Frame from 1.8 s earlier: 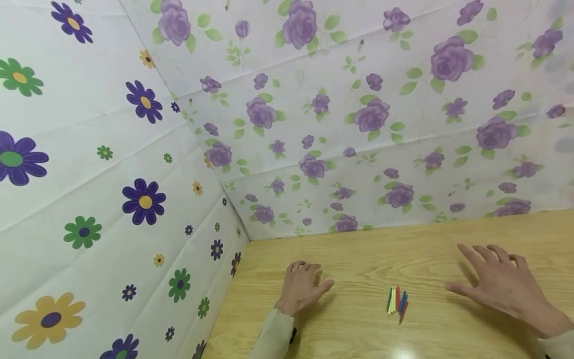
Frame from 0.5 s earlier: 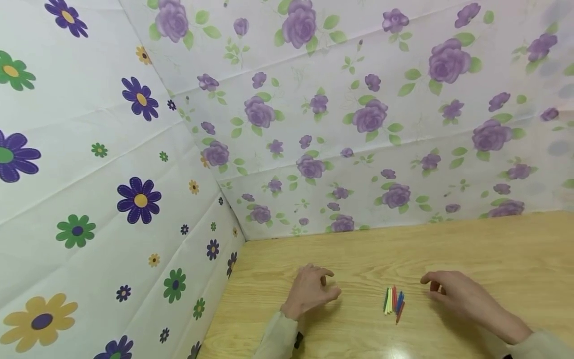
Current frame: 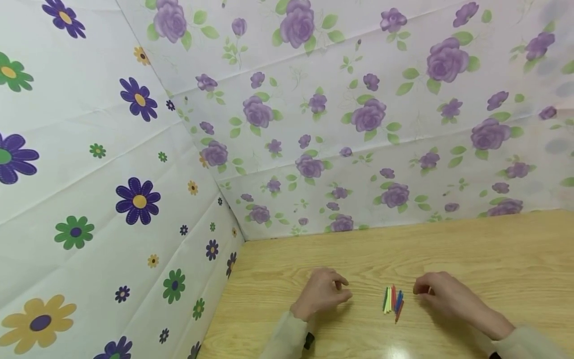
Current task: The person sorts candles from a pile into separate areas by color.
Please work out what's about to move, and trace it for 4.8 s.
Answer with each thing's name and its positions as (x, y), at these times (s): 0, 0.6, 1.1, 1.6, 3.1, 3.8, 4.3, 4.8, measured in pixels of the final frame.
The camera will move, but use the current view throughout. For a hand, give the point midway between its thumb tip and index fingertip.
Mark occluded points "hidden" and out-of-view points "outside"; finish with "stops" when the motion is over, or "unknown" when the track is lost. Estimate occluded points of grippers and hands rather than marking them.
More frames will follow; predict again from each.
left hand: (345, 287) (360, 293) (374, 286) (389, 282) (383, 284) (380, 280) (376, 279) (372, 276)
right hand: (408, 293) (400, 290) (396, 296) (397, 305) (395, 296) (395, 305) (399, 306) (401, 305)

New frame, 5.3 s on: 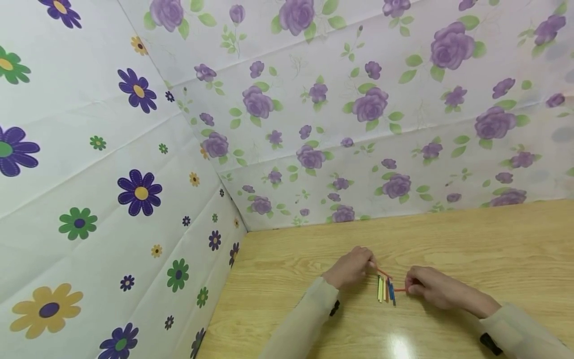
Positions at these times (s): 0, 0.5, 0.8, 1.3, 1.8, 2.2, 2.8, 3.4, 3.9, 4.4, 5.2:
red candle: (383, 273) (380, 267) (377, 257) (375, 253) (368, 240) (367, 238) (371, 235) (376, 234) (379, 236) stops
red candle: (403, 289) (401, 280) (403, 274) (400, 262) (399, 252) (395, 248) (391, 241) (386, 240) stops
left hand: (366, 264) (362, 260) (360, 255) (358, 250) (352, 240) (352, 237) (356, 235) (360, 234) (361, 239) (356, 241) (363, 243)
right hand: (401, 287) (401, 279) (401, 276) (403, 266) (401, 256) (397, 252) (393, 244) (388, 240) stops

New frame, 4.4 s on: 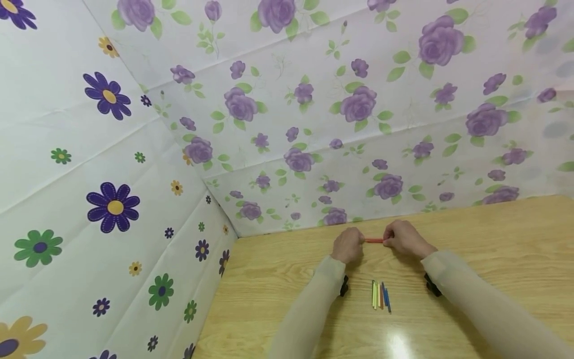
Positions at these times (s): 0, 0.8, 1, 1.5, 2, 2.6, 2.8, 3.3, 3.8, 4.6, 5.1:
left hand: (349, 244) (356, 245) (359, 241) (354, 237) (356, 238) (361, 256) (365, 266) (370, 276) (375, 280) (375, 281) (375, 287)
right hand: (378, 241) (378, 241) (379, 241) (379, 239) (379, 245) (376, 269) (375, 276) (375, 281) (380, 283) (385, 282) (391, 279)

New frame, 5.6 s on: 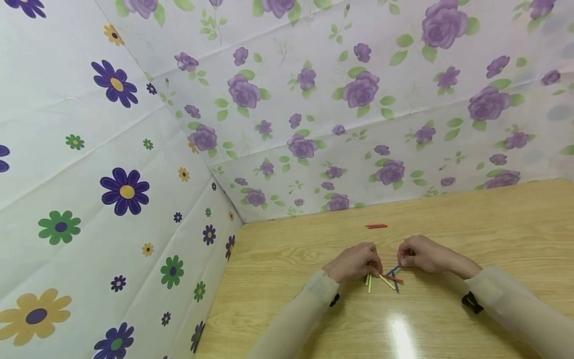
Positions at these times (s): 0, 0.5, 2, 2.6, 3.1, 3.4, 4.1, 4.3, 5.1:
red candle: (393, 279) (395, 281) (373, 313) (373, 313) (373, 313) (373, 313) (371, 316) (370, 316) (376, 314)
blue candle: (393, 269) (393, 268) (398, 257) (400, 257) stops
yellow candle: (387, 281) (387, 279) (380, 258) (381, 264) stops
left hand: (374, 272) (373, 269) (364, 250) (365, 256) (365, 258) (366, 260) (358, 293) (359, 297) (360, 303)
right hand: (394, 261) (395, 260) (402, 250) stops

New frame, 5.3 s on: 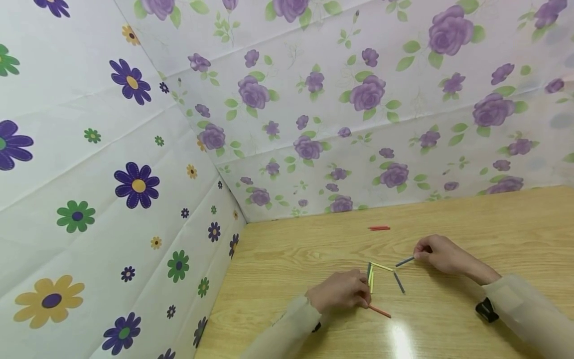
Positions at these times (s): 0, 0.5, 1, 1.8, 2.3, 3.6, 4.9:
red candle: (379, 311) (381, 299) (378, 267) (378, 247) (375, 240) (376, 233) (376, 233)
blue candle: (404, 261) (406, 261) (408, 257) (410, 243) (418, 232) stops
left hand: (362, 302) (362, 293) (360, 267) (361, 249) (360, 243) (362, 234) (363, 233)
right hand: (409, 254) (409, 255) (412, 251) (415, 239) (423, 230) (421, 226) (419, 234)

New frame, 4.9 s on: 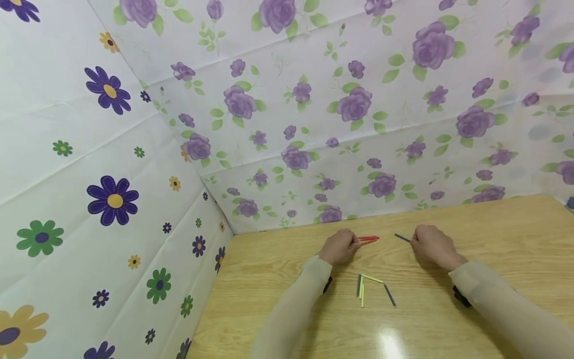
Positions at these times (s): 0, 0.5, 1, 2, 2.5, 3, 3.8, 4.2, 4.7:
left hand: (353, 243) (352, 243) (353, 245) (349, 260) (349, 270) (350, 279) (350, 286) (348, 287) (344, 288)
right hand: (408, 243) (407, 246) (406, 247) (401, 249) (395, 260) (394, 276) (391, 294) (389, 300) (392, 299)

